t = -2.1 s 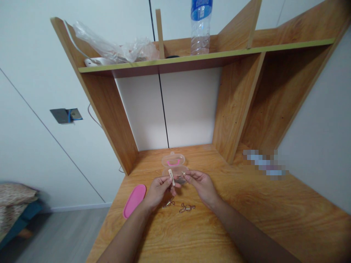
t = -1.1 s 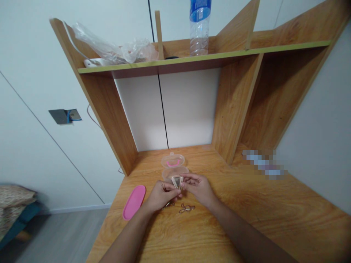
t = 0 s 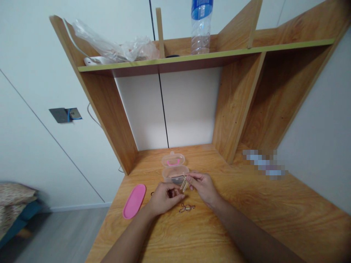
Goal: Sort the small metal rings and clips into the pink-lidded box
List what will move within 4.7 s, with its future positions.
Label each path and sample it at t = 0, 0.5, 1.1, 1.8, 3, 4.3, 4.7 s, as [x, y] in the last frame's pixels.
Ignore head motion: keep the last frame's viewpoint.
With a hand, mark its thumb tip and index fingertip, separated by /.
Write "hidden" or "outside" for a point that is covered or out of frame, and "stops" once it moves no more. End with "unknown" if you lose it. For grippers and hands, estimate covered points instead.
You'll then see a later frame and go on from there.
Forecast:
cream hair clip: [183, 184] [182, 187] [180, 179] [178, 170] hidden hidden hidden
cream hair clip: [185, 186] [185, 188] [181, 182] [178, 173] hidden hidden hidden
gold bow-shaped hair clip: [169, 203] [169, 203] [169, 203] [169, 203] [172, 203] [172, 176] [172, 177]
gold bow-shaped hair clip: [187, 208] [187, 208] [187, 208] [187, 208] [186, 209] [189, 173] [184, 177]
left hand: [185, 196]/[183, 197] [188, 200]/[186, 190] [175, 183]/[179, 184] [162, 173]/[164, 167] [169, 208]/[165, 208] [176, 182]/[174, 181] [177, 184]/[173, 183]
right hand: [186, 176]/[183, 178] [184, 179]/[181, 179] [184, 184]/[179, 176] [183, 172]/[179, 169] [189, 215]/[189, 206] [187, 175]/[187, 175] [183, 180]/[182, 180]

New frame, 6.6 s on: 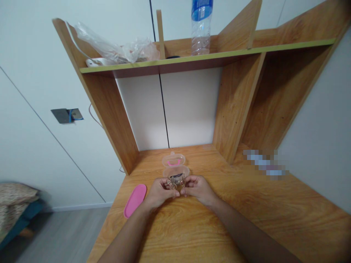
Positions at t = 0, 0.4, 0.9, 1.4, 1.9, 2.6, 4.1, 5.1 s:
gold bow-shaped hair clip: [172, 184] [172, 185] [172, 185] [169, 174] [167, 170] [171, 176] hidden hidden
gold bow-shaped hair clip: [181, 185] [180, 185] [180, 185] [183, 177] [185, 171] [181, 175] hidden hidden
pink oval lid: [135, 200] [135, 200] [135, 200] [135, 200] [135, 200] [135, 200] [169, 179] [177, 171]
left hand: [180, 195]/[171, 192] [181, 194]/[172, 192] [181, 193]/[173, 193] [173, 180]/[176, 177] [167, 175]/[167, 171] [163, 172]/[165, 169] [171, 186]/[170, 169] [168, 179]/[170, 173]

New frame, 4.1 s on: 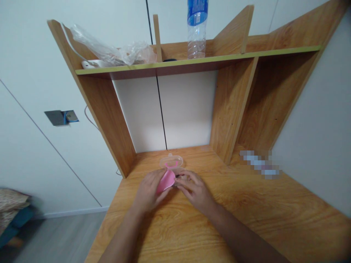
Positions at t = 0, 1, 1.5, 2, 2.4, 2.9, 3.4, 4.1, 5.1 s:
pink oval lid: [166, 181] [174, 173] stops
left hand: [169, 188]/[168, 171] [166, 181]/[168, 175] [168, 182]/[167, 176] [167, 182]/[167, 178] [174, 187]/[180, 177] unknown
right hand: [181, 186]/[175, 180] [186, 177]/[182, 171] [184, 180]/[181, 171] [185, 181]/[180, 172] [186, 180]/[180, 173] [186, 181]/[182, 170] [185, 181]/[184, 166] [186, 181]/[184, 168] [177, 206]/[174, 207]

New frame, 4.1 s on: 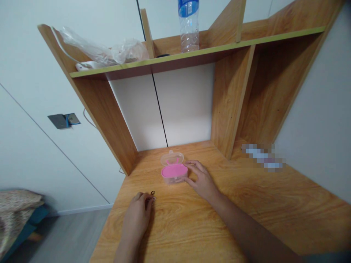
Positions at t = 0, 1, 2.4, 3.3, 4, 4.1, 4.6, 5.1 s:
small silver ring: hidden hidden hidden hidden [163, 204] [169, 204] [171, 201] [171, 197]
left hand: [152, 197]/[153, 200] [157, 199]/[158, 199] [155, 201]/[158, 198] [152, 205]/[158, 200] [163, 203]/[165, 206] [168, 203]/[170, 207] [171, 202]/[173, 204] [169, 199]/[171, 199]
right hand: [185, 176]/[183, 164] [178, 201]/[175, 202] [178, 200]/[175, 201] [177, 199]/[175, 201] [177, 202]/[172, 197] [175, 204]/[169, 196] [174, 202]/[171, 200] [174, 199]/[171, 198]

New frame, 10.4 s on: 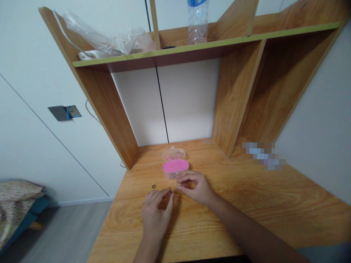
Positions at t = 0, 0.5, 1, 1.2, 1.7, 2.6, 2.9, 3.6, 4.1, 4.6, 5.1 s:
small silver ring: [171, 192] [174, 192] [174, 192] [174, 194] [174, 194] [185, 171] [186, 166] [189, 165] [189, 165] [181, 185] [179, 188]
left hand: [172, 195]/[172, 191] [172, 196]/[173, 185] [172, 196]/[173, 184] [171, 196]/[173, 184] [170, 195]/[172, 185] [172, 196]/[173, 186] [171, 196]/[173, 187] [164, 195]/[168, 187] [158, 195]/[160, 190] [158, 193]/[160, 195] [161, 195]/[163, 195]
right hand: [178, 187]/[177, 185] [175, 193]/[172, 190] [175, 194]/[172, 191] [175, 194]/[173, 192] [175, 195]/[171, 194] [185, 171]/[184, 170] [186, 165]/[187, 165] [190, 165]/[187, 164] [190, 167]/[187, 168] [183, 187]/[181, 189] [181, 189]/[180, 193]

